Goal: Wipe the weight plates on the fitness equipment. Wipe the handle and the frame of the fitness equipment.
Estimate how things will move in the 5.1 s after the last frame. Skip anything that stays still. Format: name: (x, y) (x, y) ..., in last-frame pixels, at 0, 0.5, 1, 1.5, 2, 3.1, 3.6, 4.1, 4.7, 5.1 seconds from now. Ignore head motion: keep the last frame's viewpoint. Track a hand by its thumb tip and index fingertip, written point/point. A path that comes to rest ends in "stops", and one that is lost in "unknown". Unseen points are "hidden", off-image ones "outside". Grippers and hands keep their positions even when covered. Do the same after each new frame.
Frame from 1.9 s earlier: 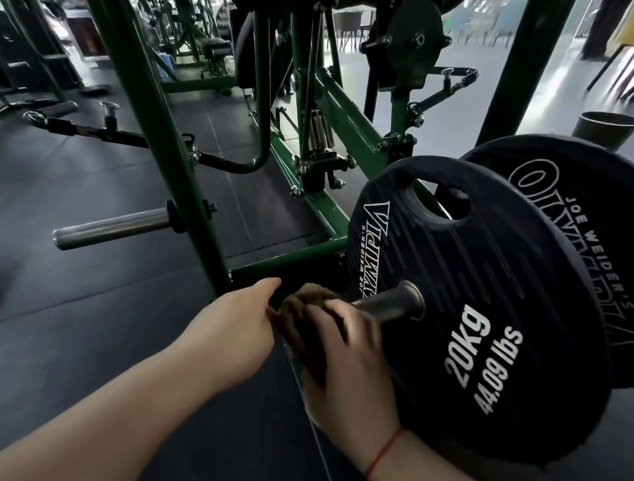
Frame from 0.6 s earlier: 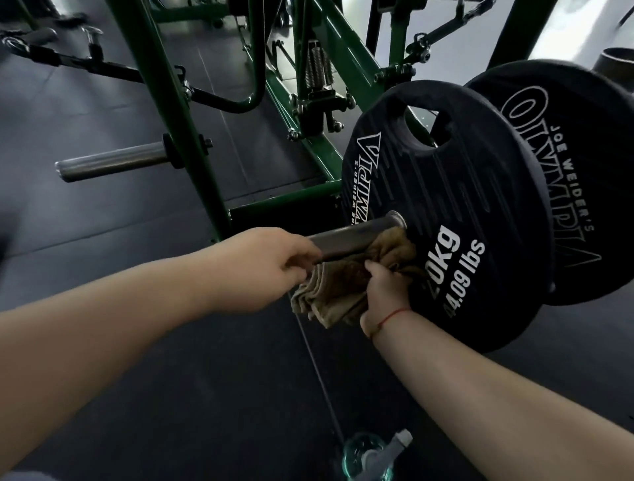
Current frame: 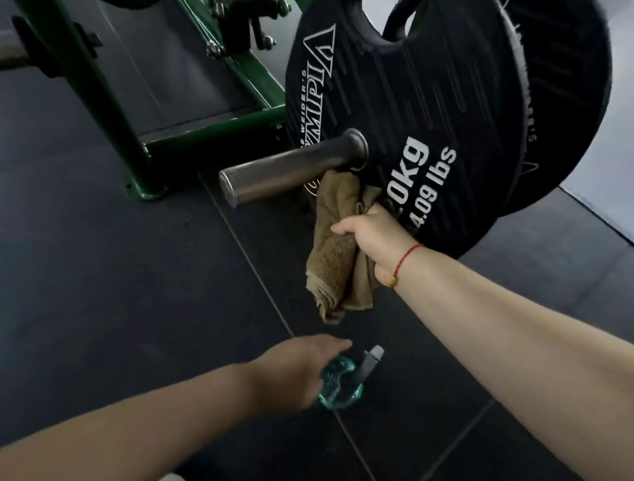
brown cleaning cloth: (339, 248) (327, 199) (295, 177) (305, 176) (349, 162) hidden hidden hidden hidden hidden
teal spray bottle: (344, 382) (348, 381) (330, 353) (250, 279) (271, 39) hidden hidden hidden hidden hidden
left hand: (322, 374)/(350, 333) (363, 410)/(355, 328) (343, 361)/(352, 325) (275, 293)/(278, 248) (303, 140)/(302, 99) unknown
right hand: (324, 227)/(334, 209) (325, 182)/(330, 160) (300, 189)/(292, 137) (287, 122)/(288, 122) (345, 141)/(316, 109) unknown

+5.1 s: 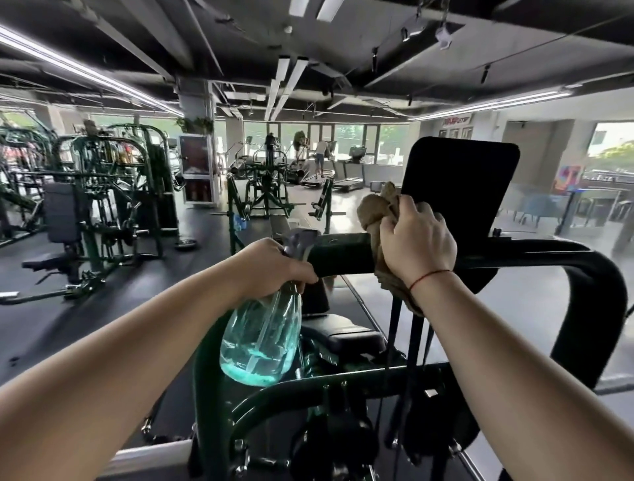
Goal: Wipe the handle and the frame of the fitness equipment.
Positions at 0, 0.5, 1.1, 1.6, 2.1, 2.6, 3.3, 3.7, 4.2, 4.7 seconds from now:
brown cleaning cloth: (381, 238) (373, 250) (333, 219) (266, 301) (309, 223) (286, 278) (289, 274) (209, 372) (242, 263) (257, 306)
teal spray bottle: (266, 322) (194, 351) (120, 354) (59, 346) (59, 347) (97, 343) (104, 358) (62, 372) (92, 372) (134, 349)
left hand: (321, 276)/(306, 283) (242, 304)/(242, 306) (180, 310)/(165, 316) (105, 310)/(115, 306) (106, 311)/(105, 314) (130, 303)/(146, 308) (149, 321)/(140, 329) (88, 333)/(122, 336) (134, 335)/(129, 327) (174, 321)/(142, 309)
right hand: (388, 213)/(400, 204) (367, 219)/(383, 203) (330, 207)/(343, 212) (196, 297)/(203, 288) (305, 207)/(329, 221) (219, 258)/(242, 254) (227, 249)/(252, 247) (178, 394)/(179, 381) (232, 271)/(257, 247) (239, 305)/(280, 302)

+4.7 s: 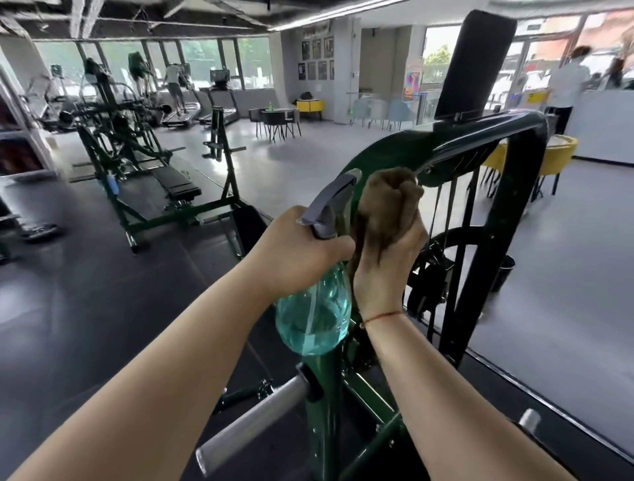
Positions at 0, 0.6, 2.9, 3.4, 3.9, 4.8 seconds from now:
brown cleaning cloth: (384, 213) (445, 167) (342, 348) (350, 359) (359, 371) (365, 188)
teal spray bottle: (315, 290) (402, 230) (402, 236) (399, 235) (396, 233) (208, 359)
left hand: (343, 246)/(304, 246) (436, 178)/(428, 185) (417, 198)/(418, 187) unknown
right hand: (369, 218)/(406, 202) (431, 175)/(451, 165) (332, 321)/(325, 312) unknown

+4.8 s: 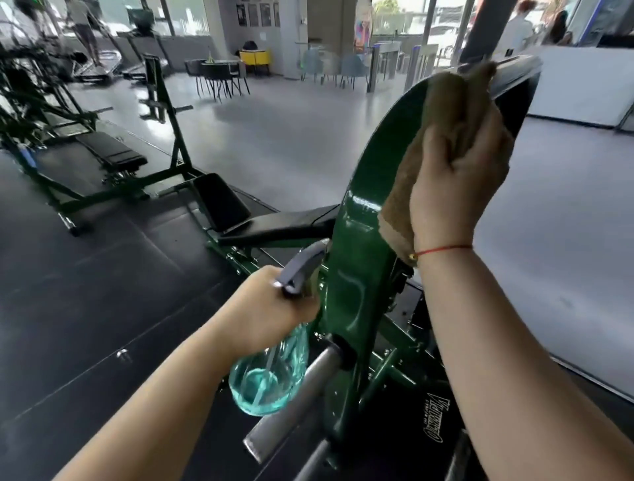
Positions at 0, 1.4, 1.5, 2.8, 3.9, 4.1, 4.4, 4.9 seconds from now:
brown cleaning cloth: (436, 139) (368, 282) (367, 321) (254, 422) (318, 376) (321, 380) (304, 446) (297, 447)
teal spray bottle: (274, 352) outside outside outside outside outside outside outside
left hand: (313, 310)/(292, 314) (286, 427)/(266, 438) (282, 438)/(267, 447) (220, 462)/outside (240, 461)/outside (240, 475)/outside outside outside
right hand: (436, 129)/(473, 96) (339, 300)/(317, 287) (341, 345)/(321, 333) (264, 415)/(260, 403) (323, 387)/(328, 362) (315, 390)/(341, 367) (321, 400)/(318, 400) (317, 382)/(294, 397)

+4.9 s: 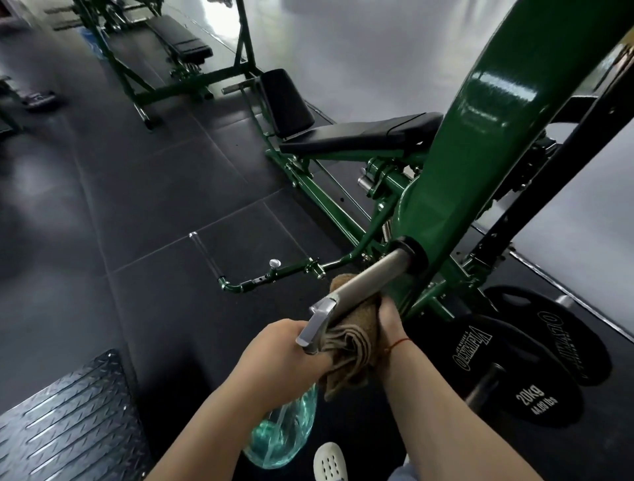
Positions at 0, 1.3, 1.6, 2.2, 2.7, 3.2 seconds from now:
brown cleaning cloth: (352, 329) (471, 244) (457, 270) (460, 261) (450, 224) (449, 192)
teal spray bottle: (284, 412) (477, 353) (479, 346) (472, 351) (479, 331) (498, 305)
left hand: (322, 352)/(309, 359) (468, 304)/(467, 303) (464, 304)/(472, 305) (456, 309)/(462, 309) (468, 285)/(466, 290) (493, 257)/(488, 266)
right hand: (379, 280)/(353, 290) (470, 221)/(457, 208) (460, 253)/(449, 243) (451, 227)/(434, 233) (431, 189)/(407, 194) (429, 166)/(421, 159)

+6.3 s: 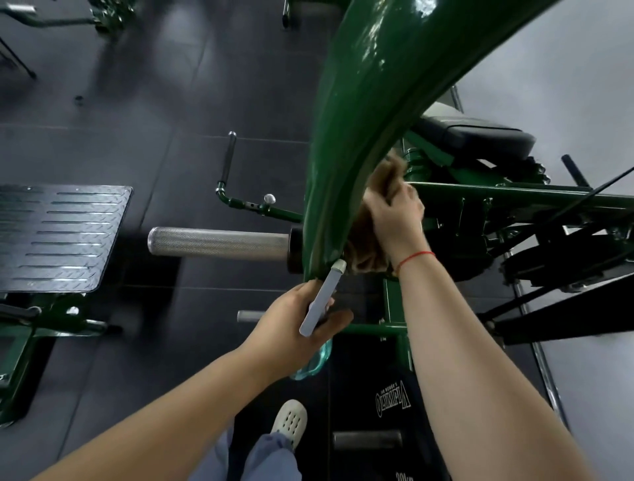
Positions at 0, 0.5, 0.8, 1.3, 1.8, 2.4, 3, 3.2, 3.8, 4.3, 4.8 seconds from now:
brown cleaning cloth: (369, 218) (348, 259) (336, 283) (315, 324) (300, 319) (330, 319) (315, 325) (321, 323) (306, 284) (283, 276) (307, 288)
teal spray bottle: (313, 347) (280, 361) (225, 380) (101, 391) (154, 385) (226, 357) (243, 335) (253, 331) (247, 334) (229, 334) (225, 331)
left hand: (348, 312)/(332, 303) (318, 326)/(306, 316) (264, 344)/(249, 343) (150, 363)/(148, 352) (195, 355)/(188, 350) (255, 331)/(247, 329) (264, 318)/(250, 318) (273, 315)/(254, 313) (261, 323)/(262, 310) (246, 324)/(243, 314) (242, 317)/(234, 315)

